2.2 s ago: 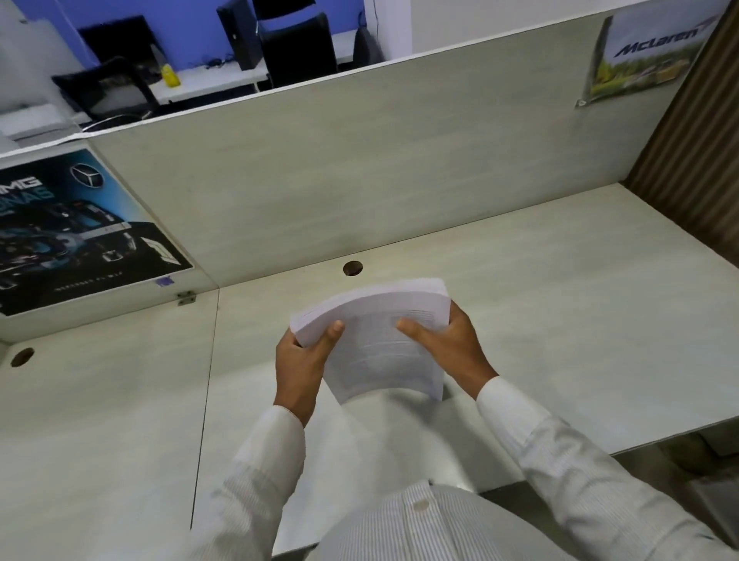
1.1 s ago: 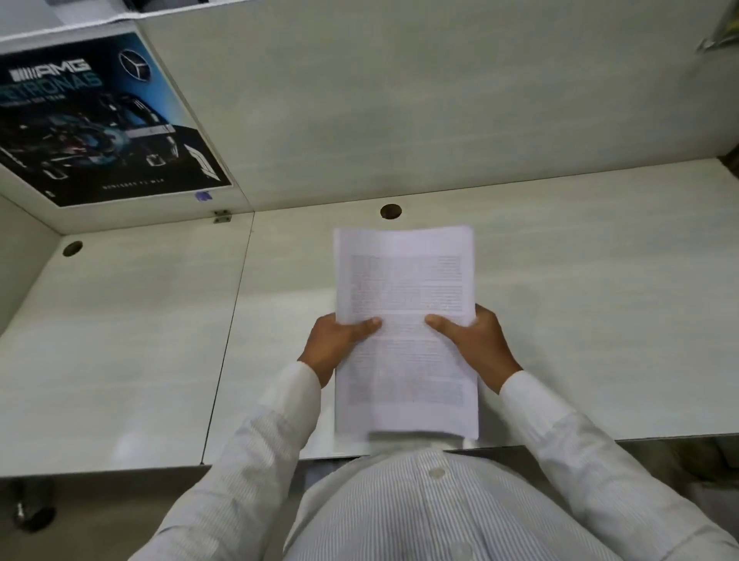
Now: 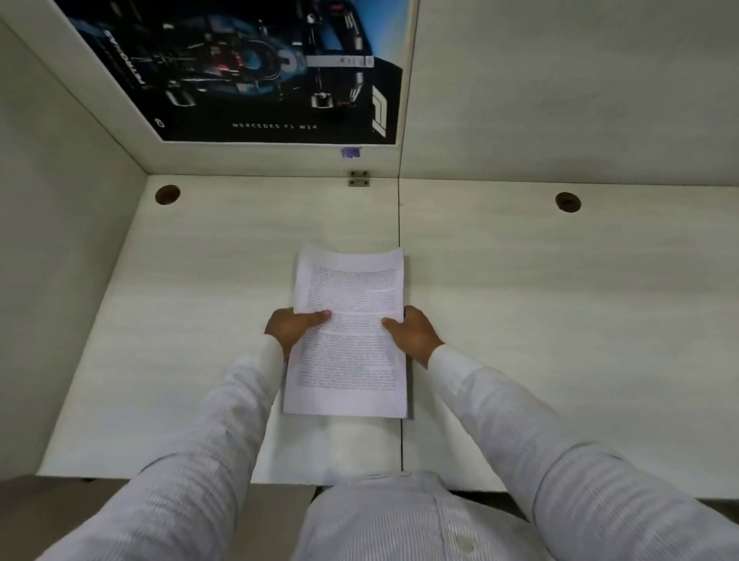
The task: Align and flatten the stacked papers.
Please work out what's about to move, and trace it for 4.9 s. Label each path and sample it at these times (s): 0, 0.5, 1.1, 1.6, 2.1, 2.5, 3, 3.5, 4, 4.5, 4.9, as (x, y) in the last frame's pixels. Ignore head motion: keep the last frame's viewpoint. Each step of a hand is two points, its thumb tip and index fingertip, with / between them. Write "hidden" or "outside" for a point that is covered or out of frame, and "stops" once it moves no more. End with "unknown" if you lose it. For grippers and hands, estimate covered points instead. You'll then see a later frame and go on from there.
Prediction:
stack of printed white papers: (349, 329) (333, 317) (328, 317) (329, 316) (330, 317) (330, 315) (331, 316) (335, 319) (336, 323) (338, 327) (338, 330)
left hand: (335, 312)/(322, 313) (290, 326)/(274, 331) (293, 352)/(276, 362) (292, 355)/(278, 370) (281, 362)/(277, 383) (274, 364)/(269, 387) (282, 339)/(264, 358) (293, 263)/(284, 274) (291, 244)/(282, 256) (294, 241)/(289, 247) (289, 246)/(287, 250)
right hand: (382, 317)/(388, 316) (376, 330)/(377, 330) (356, 393)/(392, 331) (375, 394)/(389, 341) (383, 394)/(391, 340) (380, 390)/(391, 340) (353, 375)/(389, 338) (348, 293)/(386, 280) (353, 256)/(391, 249) (377, 256)/(379, 250) (379, 254)/(381, 249)

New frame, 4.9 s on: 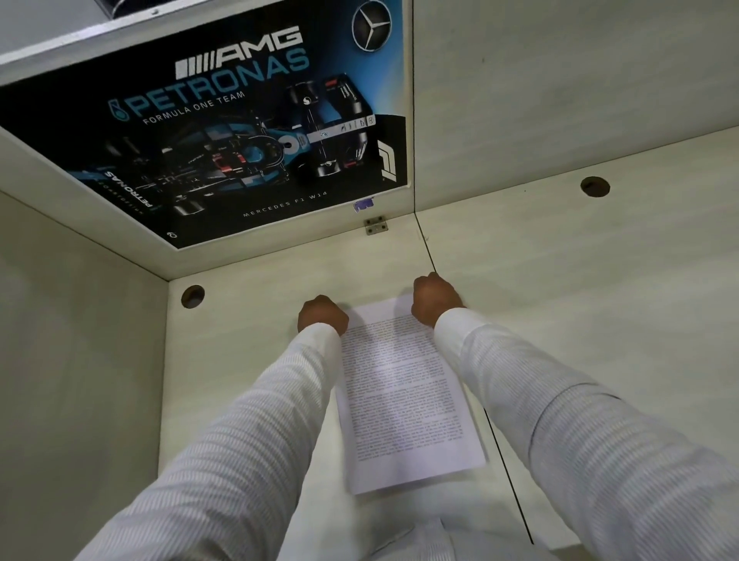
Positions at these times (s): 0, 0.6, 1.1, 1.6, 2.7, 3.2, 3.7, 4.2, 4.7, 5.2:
stack of printed white papers: (403, 386) (395, 384) stops
left hand: (332, 318)/(333, 324) (344, 358)/(321, 354) (363, 431)/(331, 414) (354, 349)/(325, 325) (359, 336)/(340, 311) (364, 410)/(349, 379) (363, 413)/(349, 380) (363, 409)/(346, 379) (363, 412)/(345, 379) (363, 415)/(345, 380)
right hand: (425, 300)/(423, 292) (420, 359)/(443, 315) (458, 457)/(472, 397) (385, 352)/(397, 315) (399, 348)/(410, 311) (409, 368)/(422, 331) (387, 421)/(382, 385) (360, 329)/(361, 297) (408, 408)/(412, 367) (402, 308)/(413, 274)

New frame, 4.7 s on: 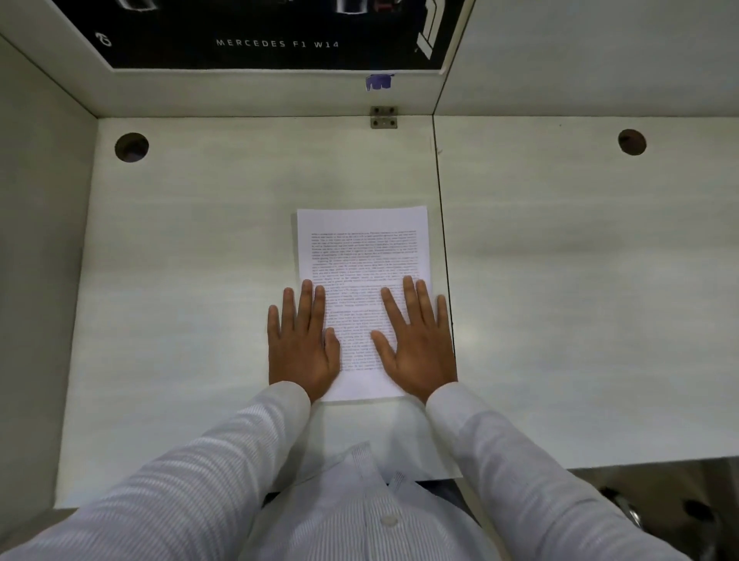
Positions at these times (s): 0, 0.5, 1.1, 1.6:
right hand: (378, 332)/(390, 291) (394, 225)/(416, 189) (314, 259)/(309, 223) (402, 366)/(427, 323)

